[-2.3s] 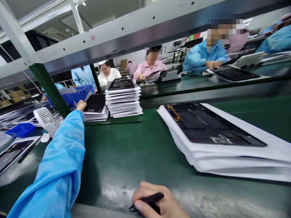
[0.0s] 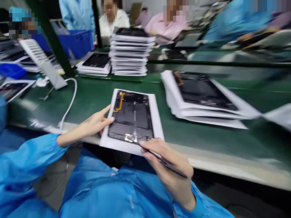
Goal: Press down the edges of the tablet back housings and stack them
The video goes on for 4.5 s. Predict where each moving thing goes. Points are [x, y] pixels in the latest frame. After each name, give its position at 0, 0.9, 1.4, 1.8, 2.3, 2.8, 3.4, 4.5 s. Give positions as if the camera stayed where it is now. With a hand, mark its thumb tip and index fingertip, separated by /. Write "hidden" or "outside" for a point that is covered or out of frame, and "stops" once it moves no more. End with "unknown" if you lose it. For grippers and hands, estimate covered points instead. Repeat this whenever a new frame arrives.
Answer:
black tweezers: [160, 159] [129, 150] [128, 151] [125, 151] [119, 140] [120, 139] [118, 143] [116, 151]
left hand: [116, 122]/[115, 113] [109, 130]/[107, 135] [107, 129]/[110, 131] [109, 133]/[111, 134] [113, 129]/[112, 130] [108, 129]/[110, 129] [107, 126]/[108, 129] [105, 128]/[104, 131]
right hand: [142, 154]/[138, 147] [123, 144]/[115, 138] [122, 145]/[115, 140] [121, 145]/[113, 139] [120, 133]/[113, 134] [117, 130]/[115, 138] [118, 133]/[110, 131] [121, 140]/[110, 134]

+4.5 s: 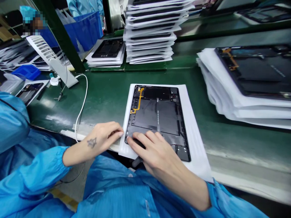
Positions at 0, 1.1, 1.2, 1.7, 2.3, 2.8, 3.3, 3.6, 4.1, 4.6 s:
black tweezers: [137, 161] [157, 153] [159, 152] hidden hidden hidden hidden hidden hidden hidden
left hand: [122, 132]/[122, 136] [123, 140]/[121, 140] [124, 138]/[120, 141] [131, 147]/[137, 126] [130, 145]/[132, 120] [128, 143]/[134, 121] [131, 146]/[134, 121] [131, 145]/[135, 123] [130, 144]/[133, 122] [125, 144]/[125, 122]
right hand: [143, 148]/[129, 140] [147, 168]/[144, 129] [154, 158]/[146, 135] [143, 144]/[128, 136] [139, 142]/[129, 138] [132, 144]/[135, 147] [141, 143]/[128, 138] [140, 142]/[130, 138] [129, 145]/[130, 142] [140, 143]/[129, 137]

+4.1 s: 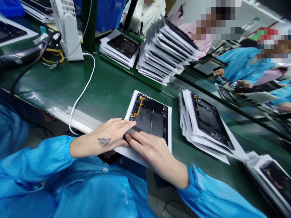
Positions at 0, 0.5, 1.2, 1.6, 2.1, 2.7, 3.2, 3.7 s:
black tweezers: hidden hidden [150, 173] [150, 175] [152, 146] [149, 147] [171, 166] [152, 169]
left hand: [129, 142]/[138, 124] [123, 141]/[130, 121] [118, 137]/[126, 137] [117, 138]/[127, 136] [122, 144]/[133, 138] [116, 137]/[128, 138] [124, 140]/[128, 137] [132, 145]/[137, 140]
right hand: [132, 144]/[127, 140] [141, 144]/[133, 136] [138, 156]/[135, 152] [141, 156]/[137, 151] [142, 140]/[136, 142] [138, 139]/[132, 143] [156, 153]/[150, 153] [143, 156]/[138, 158]

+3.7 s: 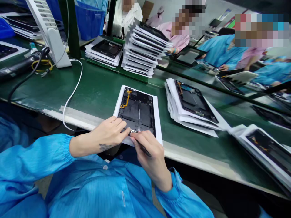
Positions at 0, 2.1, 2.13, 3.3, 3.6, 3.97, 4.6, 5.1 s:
black tablet back housing on white foam sheet: [136, 113] [109, 46] [110, 44] [110, 46] stops
black tablet back housing on white foam sheet: [195, 101] [195, 101] [195, 101] [195, 93] [162, 101] [139, 116] stops
black tweezers: [142, 147] [146, 122] [147, 121] [253, 164] outside [189, 169] [148, 149] [128, 139]
left hand: [124, 132]/[129, 128] [112, 38]/[108, 32] [115, 37]/[111, 30] [213, 91]/[206, 94] [173, 100]/[164, 97] [129, 115]/[123, 110] [118, 132]/[117, 133] [128, 124]/[120, 129]
right hand: [133, 138]/[129, 141] [143, 118]/[131, 122] [145, 118]/[133, 119] [204, 104]/[206, 98] outside/[254, 146] [166, 154]/[161, 147] [141, 142]/[136, 139] [131, 130]/[125, 136]

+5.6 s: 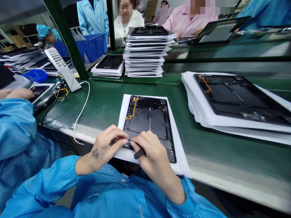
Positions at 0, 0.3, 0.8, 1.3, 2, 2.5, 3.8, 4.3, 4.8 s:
black tweezers: [140, 153] [139, 154] [134, 161] [131, 163] [146, 146] hidden hidden hidden [149, 182]
left hand: [126, 139]/[128, 138] [129, 138]/[129, 140] [120, 138]/[121, 140] [114, 136]/[119, 134] [117, 144]/[124, 140] [125, 148]/[131, 131] [127, 147]/[131, 133] [112, 144]/[120, 137] [115, 144]/[124, 142]
right hand: [136, 142]/[132, 149] [136, 141]/[132, 149] [135, 147]/[124, 143] [136, 148]/[125, 143] [148, 145]/[140, 138] [136, 147]/[125, 142] [126, 147]/[129, 149] [155, 144]/[152, 126] [136, 161]/[129, 153]

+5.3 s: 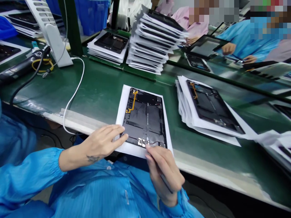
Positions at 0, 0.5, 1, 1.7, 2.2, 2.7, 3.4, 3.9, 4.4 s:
black tablet back housing on white foam sheet: [145, 119] [145, 119] [145, 119] [145, 119] [145, 119] [145, 119] [147, 117] [124, 18] [118, 34]
black tweezers: [160, 173] [147, 141] [144, 143] [164, 151] [165, 149] [153, 173] [182, 159] [156, 119] hidden
left hand: [117, 139]/[126, 135] [120, 142]/[129, 135] [120, 141]/[128, 135] [117, 138]/[124, 139] [119, 138]/[122, 140] [129, 143]/[133, 140] [135, 114]/[133, 114] [110, 8]/[105, 10] [113, 14]/[107, 10]
right hand: [149, 154]/[145, 147] [135, 135]/[129, 136] [133, 137]/[127, 138] [149, 142]/[144, 142] [150, 143]/[146, 145] [144, 156]/[134, 150] [162, 149]/[154, 146] [150, 117]/[143, 122] unknown

